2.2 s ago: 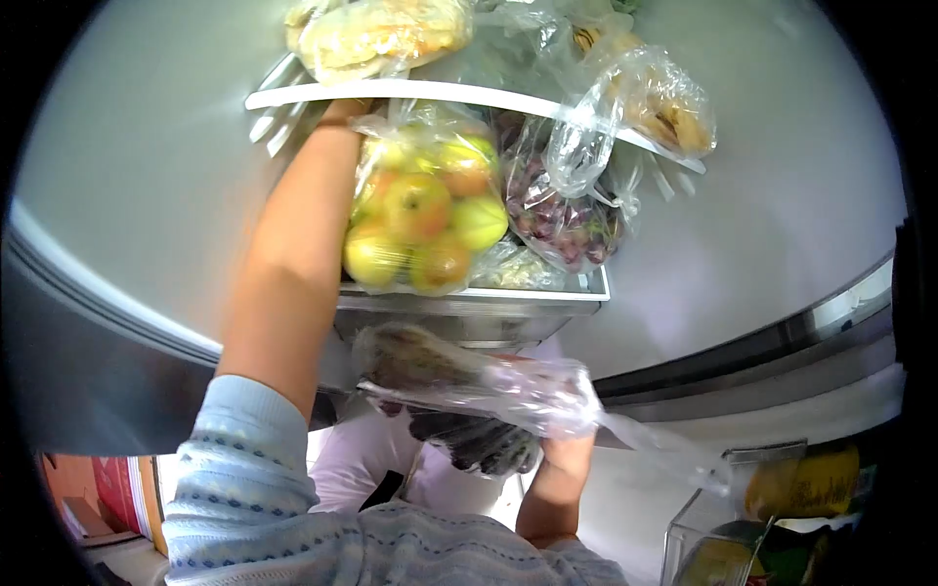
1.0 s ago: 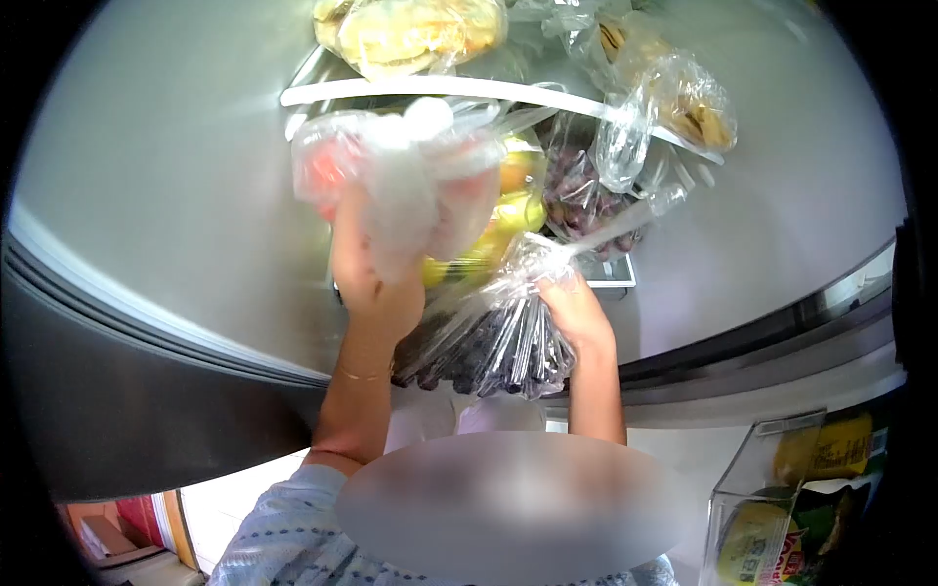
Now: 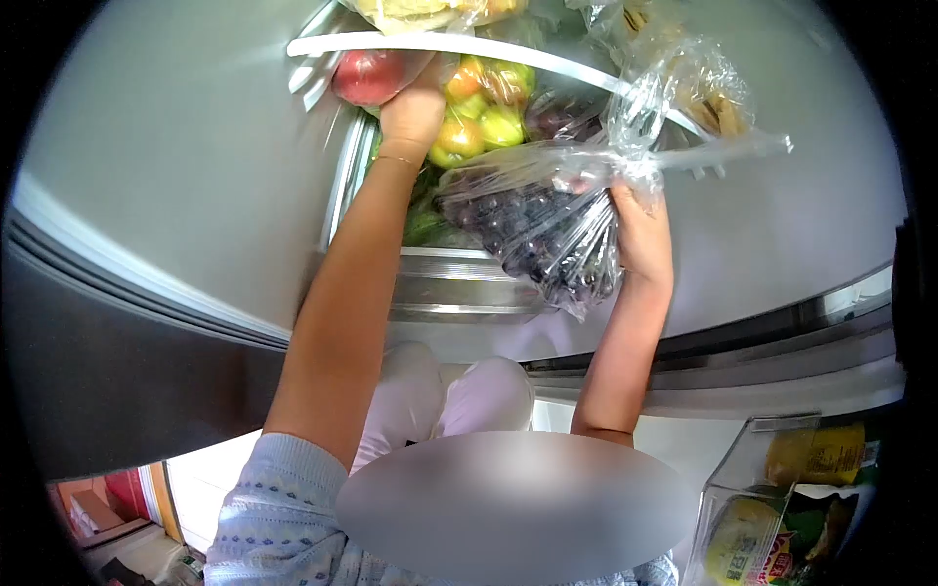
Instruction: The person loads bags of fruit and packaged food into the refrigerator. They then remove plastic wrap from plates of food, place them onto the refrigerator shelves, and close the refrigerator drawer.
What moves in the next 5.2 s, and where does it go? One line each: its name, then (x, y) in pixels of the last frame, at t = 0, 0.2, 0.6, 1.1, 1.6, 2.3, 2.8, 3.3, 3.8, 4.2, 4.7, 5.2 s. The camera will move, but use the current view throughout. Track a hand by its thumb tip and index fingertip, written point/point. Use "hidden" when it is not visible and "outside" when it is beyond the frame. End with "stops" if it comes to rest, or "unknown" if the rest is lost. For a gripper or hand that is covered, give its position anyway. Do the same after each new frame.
clear bag of dark grapes: (539, 223) (541, 212) (535, 215) (421, 191) (431, 199) (417, 189) (476, 202) stops
plastic bag of red peaches: (384, 76) (386, 67) (376, 134) (418, 344) (440, 322) (469, 336) (604, 215) (573, 192) stops
clear bag of yellow-green apples: (472, 114) (469, 103) (455, 87) stops
left hand: (433, 75)/(434, 57) (437, 77)/(442, 59) (416, 170)/(412, 123) (449, 423)/(460, 373) (449, 406)/(454, 360) (462, 431)/(489, 384) (602, 187)/(607, 153) (569, 142)/(550, 111) (704, 154)/(695, 100) outside unknown
right hand: (604, 172)/(594, 158) (607, 169)/(597, 158) (579, 159)/(581, 141) (446, 138)/(437, 111) (487, 202)/(538, 114) (429, 235)/(495, 148) (604, 243)/(616, 189) (575, 203)/(600, 190) (770, 152)/(809, 142) (803, 128)/(788, 124) (803, 73)/(784, 40) (820, 76)/(792, 41)

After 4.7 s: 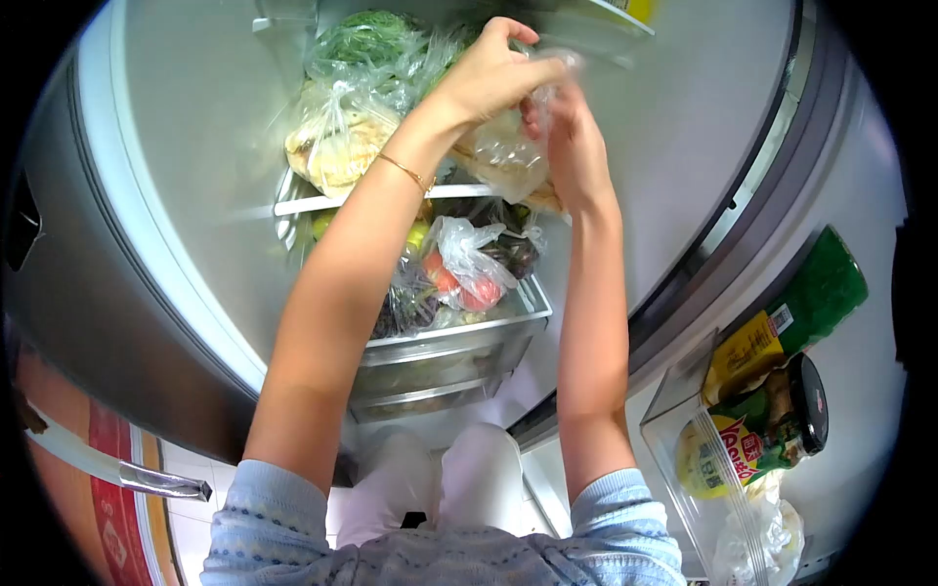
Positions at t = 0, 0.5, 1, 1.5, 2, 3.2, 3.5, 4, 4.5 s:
clear bag of golden flatbread: (510, 154) (516, 157) (508, 150) (508, 158) (509, 178) (510, 163) (512, 167) (497, 170) (524, 158)
left hand: (566, 73)/(542, 49) (522, 114)/(518, 56) (535, 79)/(538, 75) (523, 100)/(526, 105) (447, 116)/(453, 115) (442, 72)/(456, 75) (483, 68)/(490, 82) (463, 94)/(449, 112) (548, 140)/(488, 101)
right hand: (546, 99)/(535, 85) (583, 81)/(548, 77) (548, 96)/(546, 98) (545, 88)/(535, 91) (575, 134)/(561, 150) (482, 95)/(501, 124) (487, 110)/(501, 119) (521, 130)/(525, 134) (577, 154)/(582, 155)

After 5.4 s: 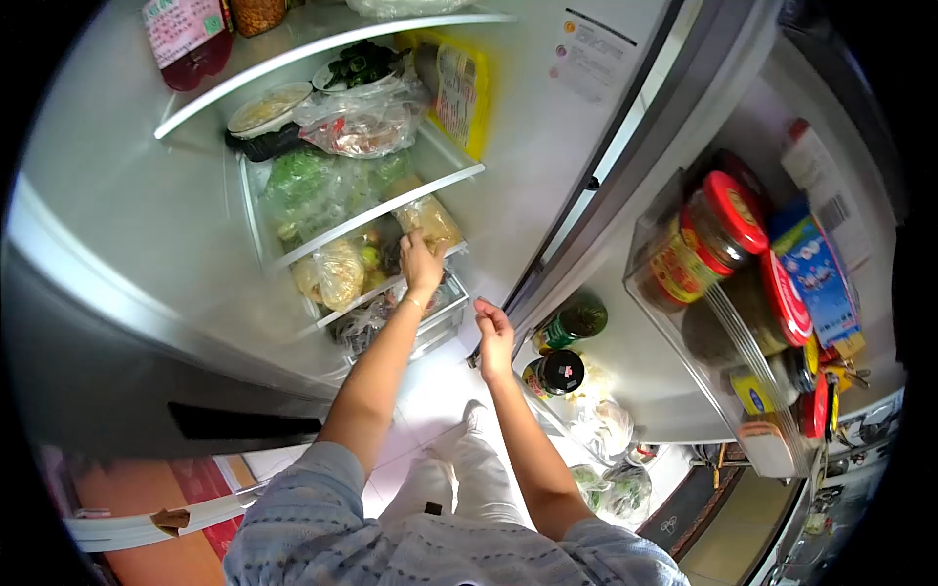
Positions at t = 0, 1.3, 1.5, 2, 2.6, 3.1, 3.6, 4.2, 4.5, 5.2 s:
yellow food packet: (457, 94) (423, 196) (410, 290) (438, 430) (454, 399) (455, 404) (453, 405) (413, 377) (410, 371) (409, 379)
clear plastic refrigerator drawer: hidden hidden hidden (412, 360) (412, 360) (411, 362) (416, 389) stops
left hand: (443, 243)/(422, 226) (419, 233)/(417, 216) (379, 358)/(380, 336) (373, 425)/(379, 413) (406, 372)/(410, 371) (402, 359)/(405, 357) (418, 383)/(421, 386) stops
right hand: (481, 317)/(476, 304) (513, 324)/(478, 329) (520, 298)/(467, 293) (471, 427)/(460, 423) (476, 396)/(470, 392) (477, 397)/(472, 394) (476, 397)/(473, 391) (424, 371)/(421, 366) (417, 364)/(413, 361) (415, 378)/(407, 363)

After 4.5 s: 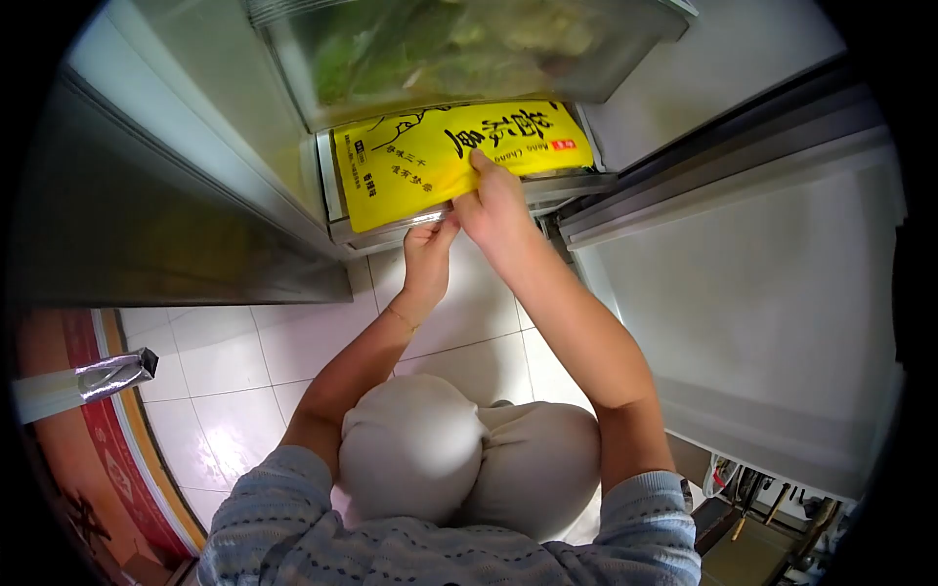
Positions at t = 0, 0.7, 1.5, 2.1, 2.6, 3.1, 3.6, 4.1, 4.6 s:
yellow food packet: (454, 155) (451, 167) (434, 150) (477, 139) (477, 139) (477, 139) hidden hidden hidden
clear plastic refrigerator drawer: (447, 217) (453, 220) (457, 208) (469, 201) (480, 180) (467, 133) stops
left hand: (456, 214)/(464, 207) (461, 206)/(470, 202) (463, 210)/(467, 212) (462, 200)/(464, 221) (461, 177)/(465, 194) (436, 119)/(448, 125) (573, 146)/(562, 131) unknown
right hand: (479, 150)/(467, 141) (464, 183)/(456, 129) (442, 174)/(400, 115) (560, 190)/(567, 188) (553, 174)/(557, 167) (558, 134)/(559, 127) (626, 136)/(615, 114) unknown

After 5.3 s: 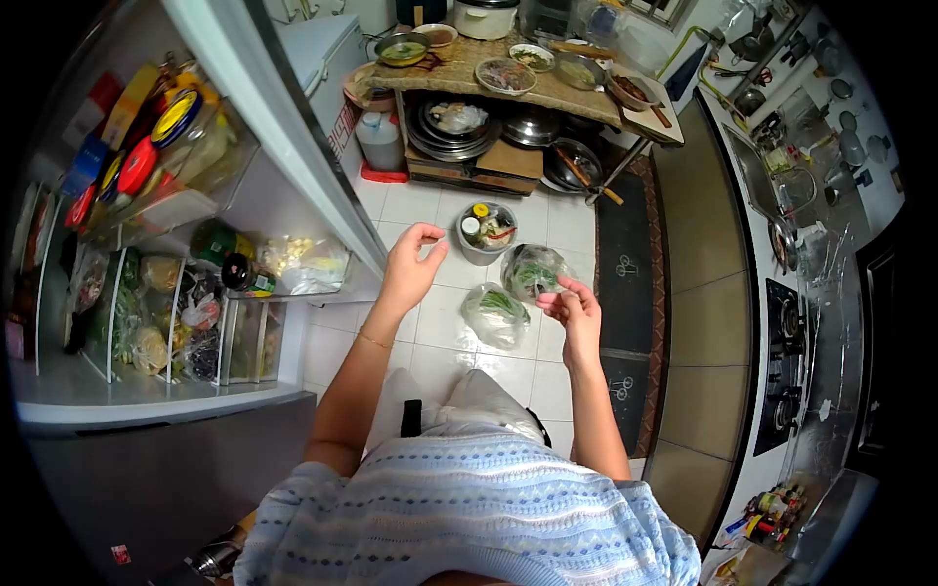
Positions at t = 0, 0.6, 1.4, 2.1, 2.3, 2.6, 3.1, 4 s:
plate of food covered in plastic wrap: (504, 76) (504, 76) (507, 76) (514, 73) (534, 62) (611, 67) (747, 144) (767, 105)
left hand: (444, 246)/(439, 236) (481, 111)/(479, 113) (482, 88)/(482, 94) (488, 83)/(482, 84) (510, 67)/(504, 66) (583, 68)/(576, 65) (723, 137)/(724, 136) (755, 87)/(748, 86)
right hand: (565, 291)/(559, 278) (539, 137)/(530, 135) (526, 90)/(521, 93) (530, 94)/(532, 96) (552, 86)/(551, 87) (635, 95)/(627, 93) (761, 172)/(749, 165) (780, 129)/(775, 125)

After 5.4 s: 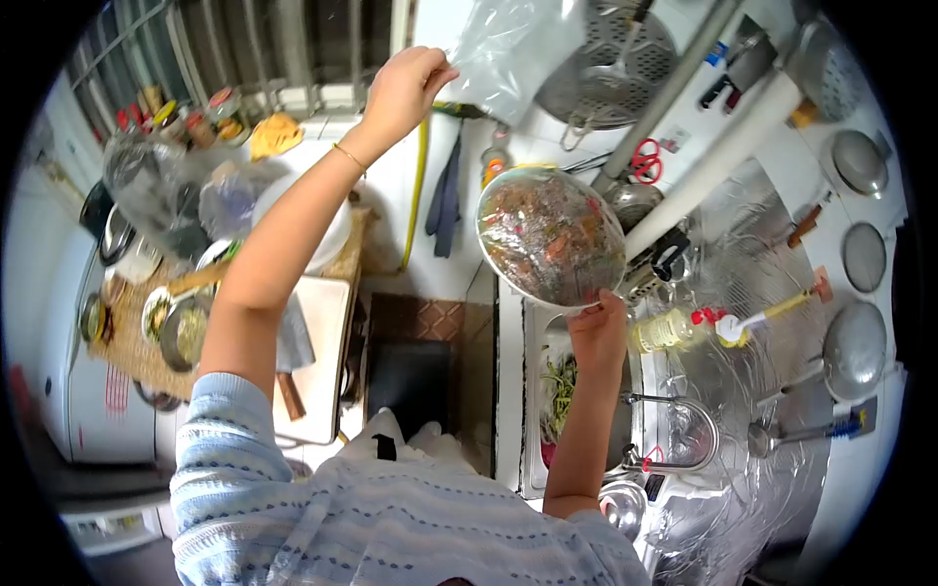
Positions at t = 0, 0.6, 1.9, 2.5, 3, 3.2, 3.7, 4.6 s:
plate of food covered in plastic wrap: (550, 237) (442, 314) (360, 403) (343, 440) (341, 448) (340, 441) (293, 477) (190, 578)
empty clear plastic bag: (510, 56) (192, 323) (229, 466) (217, 520) outside outside (269, 564) outside
left hand: (454, 74)/(437, 72) (204, 328)/(199, 324) (266, 387)/(275, 379) (239, 436)/(259, 416) (285, 548)/(321, 558) (341, 568)/(375, 575) (414, 561)/(439, 540) (128, 558)/(155, 548)
right hand: (601, 292)/(600, 299) (500, 370)/(493, 343) (407, 445)/(402, 436) (402, 478)/(387, 458) (396, 490)/(385, 480) (399, 490)/(392, 487) (369, 512)/(357, 495) (216, 580)/(215, 578)

